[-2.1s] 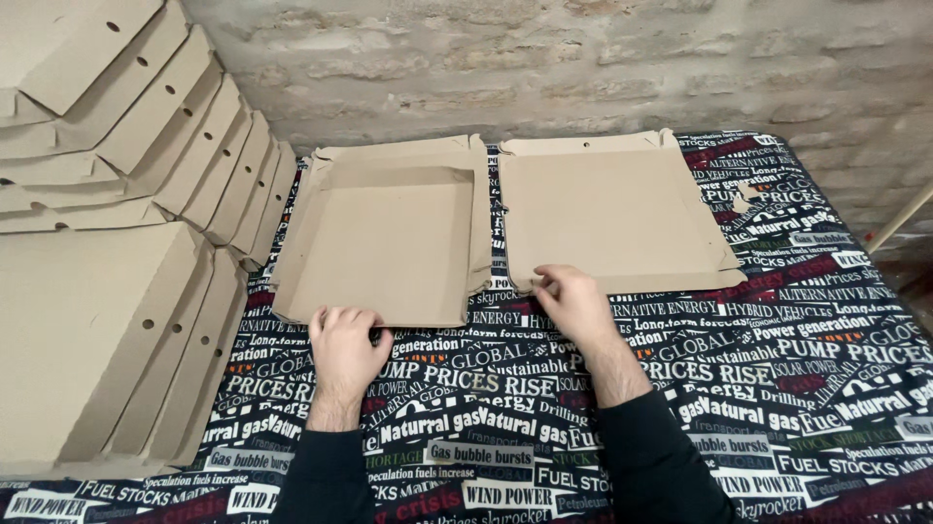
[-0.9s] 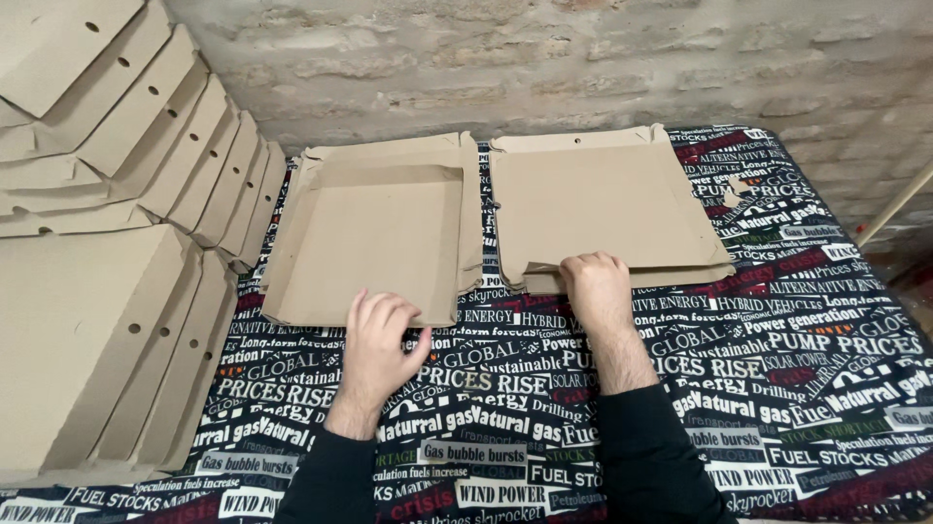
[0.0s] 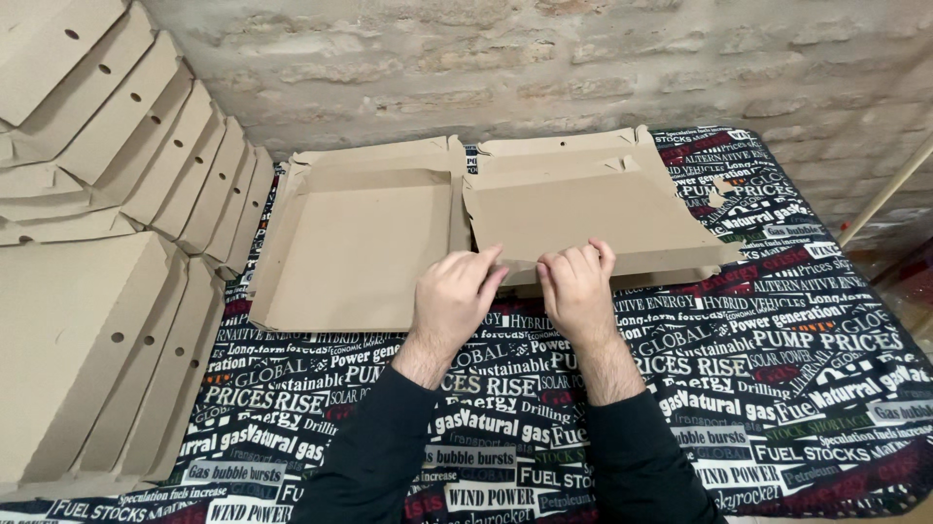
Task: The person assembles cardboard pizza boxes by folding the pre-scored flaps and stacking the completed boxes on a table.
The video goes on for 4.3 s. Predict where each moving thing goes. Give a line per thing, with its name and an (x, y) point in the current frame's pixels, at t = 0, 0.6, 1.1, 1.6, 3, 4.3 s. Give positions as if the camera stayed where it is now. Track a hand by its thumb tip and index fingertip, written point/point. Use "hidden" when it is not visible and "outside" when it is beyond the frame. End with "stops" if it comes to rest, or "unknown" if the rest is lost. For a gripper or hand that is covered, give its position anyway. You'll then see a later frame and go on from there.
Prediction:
brown cardboard pizza box lid: (586, 218) (588, 220) (584, 215) (543, 235) (571, 196) (497, 264)
left hand: (503, 267)/(499, 251) (523, 289)/(514, 242) (487, 267)/(472, 249) (398, 290)/(395, 280) (512, 307)/(513, 300) (371, 286)/(390, 273)
right hand: (540, 265)/(543, 264) (540, 266)/(542, 264) (539, 279)/(546, 293) (619, 239)/(620, 241) (620, 253)/(620, 244) (655, 233)/(608, 218)

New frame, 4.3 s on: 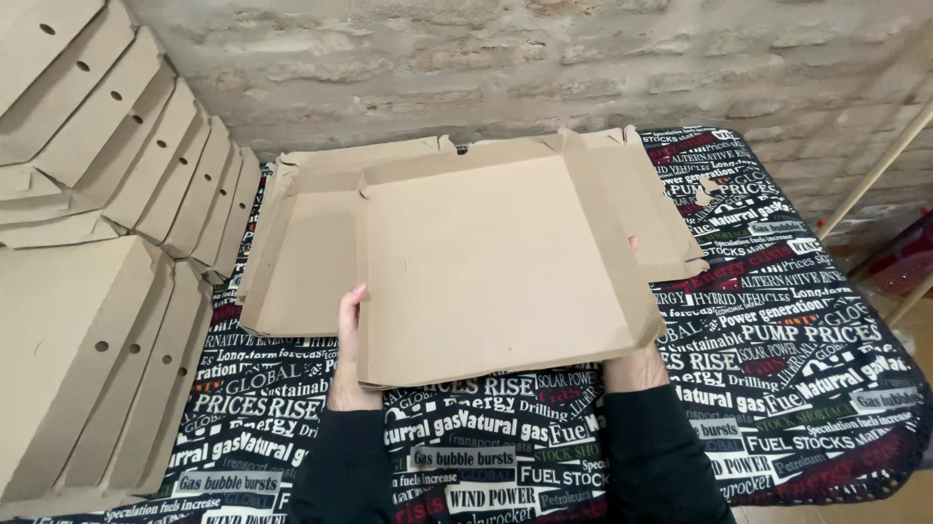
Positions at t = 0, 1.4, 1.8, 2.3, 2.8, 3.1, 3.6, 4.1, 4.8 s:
brown cardboard pizza box lid: (493, 265) (544, 201) (535, 196) (532, 199) (496, 212) (492, 213) (514, 253) (515, 255) (530, 210)
left hand: (366, 289)/(384, 276) (477, 315)/(478, 315) (473, 312)/(474, 312) (451, 310)/(449, 293) (404, 289)/(389, 270) (381, 286)/(372, 266) (378, 287)/(383, 272) (340, 282)/(382, 267) (508, 344)/(492, 330)
right hand: (648, 232)/(601, 218) (585, 251)/(586, 253) (577, 260)/(579, 254) (573, 264)/(572, 251) (587, 250)/(568, 230) (681, 233)/(637, 221) (662, 235)/(635, 240) (630, 239)/(612, 245) (598, 242)/(595, 257)

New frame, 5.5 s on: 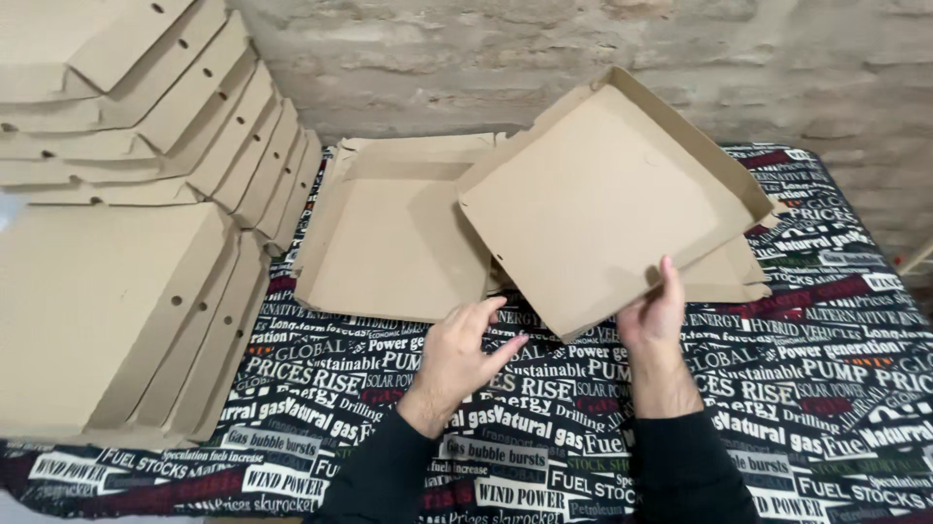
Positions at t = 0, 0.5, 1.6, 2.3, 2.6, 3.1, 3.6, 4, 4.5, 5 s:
brown cardboard pizza box lid: (605, 204) (646, 197) (410, 139) (399, 216) (412, 240) (415, 241) (418, 238) (421, 238) (421, 241) (406, 226)
brown cardboard pizza box base tray: (404, 240) (404, 240) (396, 239) (391, 294) hidden hidden hidden hidden hidden (404, 246)
left hand: (524, 335)/(506, 299) (329, 317)/(300, 291) (354, 329)/(332, 322) (347, 328)/(321, 314) (339, 333)/(307, 294) (353, 339)/(333, 298) (350, 335)/(328, 295) (350, 335)/(328, 293) (351, 338)/(332, 297) (321, 281)/(287, 296)
right hand: (669, 260)/(662, 269) (718, 245)/(691, 238) (429, 188)/(431, 141) (399, 272)/(385, 231) (424, 314)/(397, 275) (485, 260)/(498, 248) (504, 313)/(515, 288) (523, 288)/(522, 278) (505, 272)/(517, 284) (490, 279)/(499, 291)

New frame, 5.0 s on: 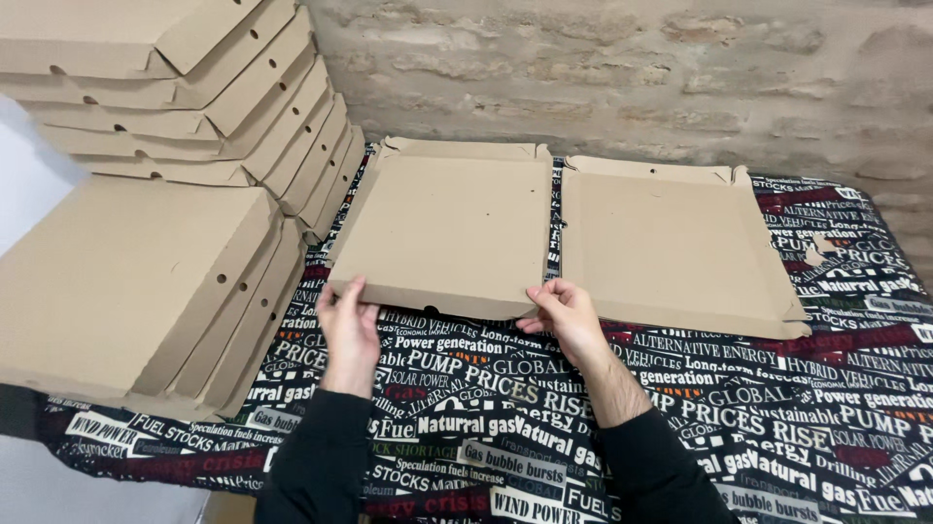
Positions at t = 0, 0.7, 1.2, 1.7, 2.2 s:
brown cardboard pizza box lid: (449, 229) (331, 225) (58, 284) (83, 258) (71, 265)
brown cardboard pizza box base tray: (449, 247) (336, 246) (70, 306) (93, 279) (76, 283)
left hand: (364, 275)/(327, 286) (206, 327)/(204, 322) outside outside (463, 308)/(459, 295)
right hand: (528, 289)/(536, 301) (540, 282)/(531, 299) (526, 300)/(525, 311) (518, 314)/(513, 319) (507, 328)/(508, 333)

